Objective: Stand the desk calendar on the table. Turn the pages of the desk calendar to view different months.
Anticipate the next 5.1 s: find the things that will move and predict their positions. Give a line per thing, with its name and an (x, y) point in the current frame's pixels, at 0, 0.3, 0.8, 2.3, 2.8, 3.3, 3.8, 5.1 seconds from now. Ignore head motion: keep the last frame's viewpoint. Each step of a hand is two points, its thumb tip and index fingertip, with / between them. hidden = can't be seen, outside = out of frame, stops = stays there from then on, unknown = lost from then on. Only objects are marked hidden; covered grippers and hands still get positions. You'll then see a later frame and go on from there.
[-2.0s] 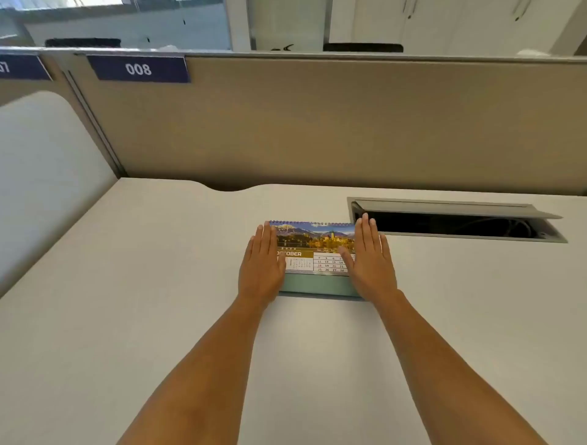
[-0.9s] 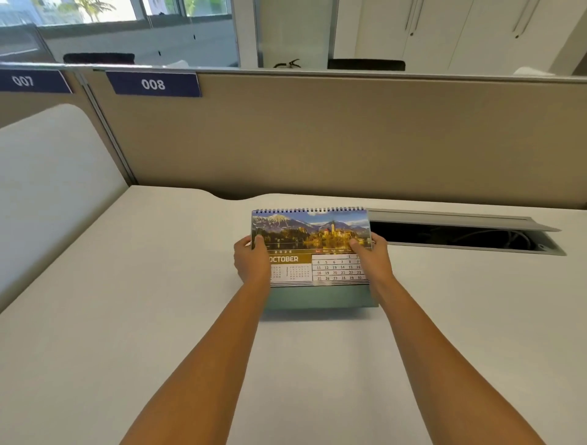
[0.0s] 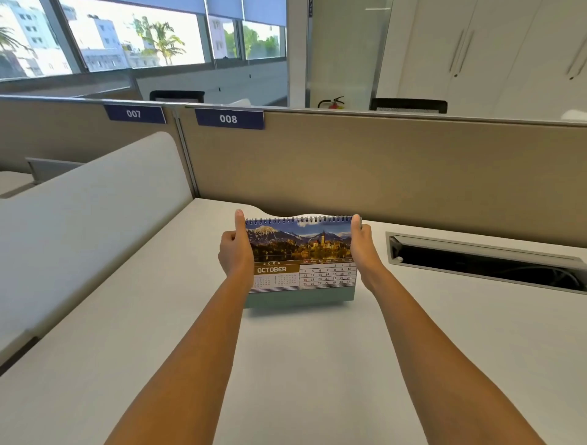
left hand: (238, 216)/(244, 233) (240, 229)/(248, 245) (235, 224)/(231, 231) (247, 235)/(242, 232) (258, 240)/(234, 224) (247, 249)/(244, 230) (246, 236)/(243, 235) (245, 227)/(240, 235)
right hand: (355, 217)/(347, 226) (355, 224)/(347, 234) (357, 209)/(361, 226) (347, 222)/(349, 213) (359, 213)/(350, 202) (368, 239)/(355, 240) (355, 239)/(364, 227) (352, 209)/(351, 225)

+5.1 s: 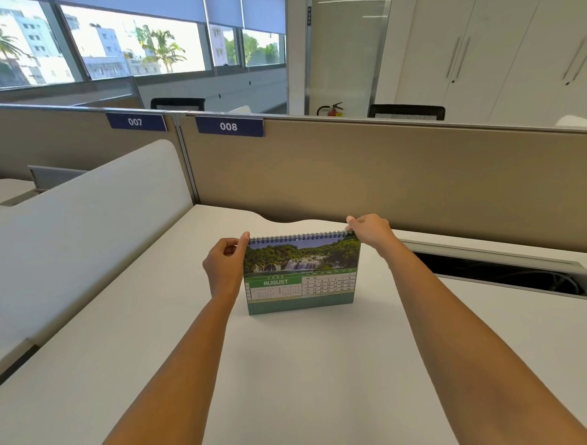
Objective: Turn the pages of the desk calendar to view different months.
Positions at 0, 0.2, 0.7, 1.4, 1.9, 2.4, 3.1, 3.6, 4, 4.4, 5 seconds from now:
left hand: (245, 234)/(240, 242) (245, 234)/(241, 242) (245, 235)/(241, 243) (214, 235)/(240, 242) (249, 243)/(242, 241) (249, 246)/(240, 242) (243, 236)/(240, 241) (243, 237)/(240, 242) (228, 237)/(238, 240) (225, 236)/(238, 243) (248, 245)/(239, 242)
right hand: (351, 215)/(350, 231) (351, 218)/(361, 234) (345, 226)/(347, 220) (365, 237)/(356, 242) (354, 249)/(363, 233) (352, 252)/(361, 233) (354, 208)/(356, 231) (350, 224)/(354, 215) (357, 224)/(346, 217) (368, 239)/(354, 243) (354, 246)/(365, 234)

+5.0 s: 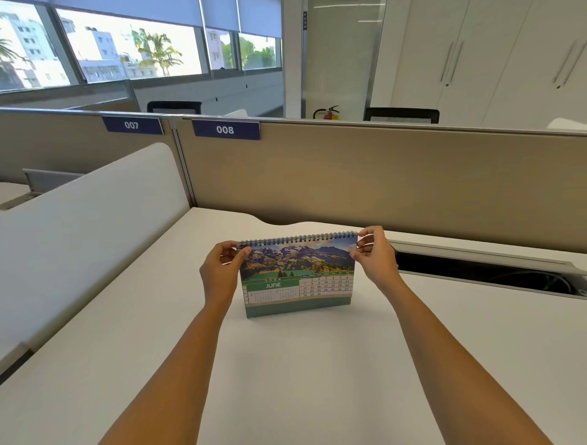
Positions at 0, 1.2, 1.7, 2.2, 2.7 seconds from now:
left hand: (245, 247)/(236, 245) (245, 252)/(239, 250) (240, 258)/(236, 251) (236, 247)/(233, 240) (242, 249)/(236, 235)
right hand: (350, 248)/(360, 236) (341, 249)/(350, 245) (345, 252)/(353, 246) (351, 242)/(357, 233) (350, 245)/(356, 229)

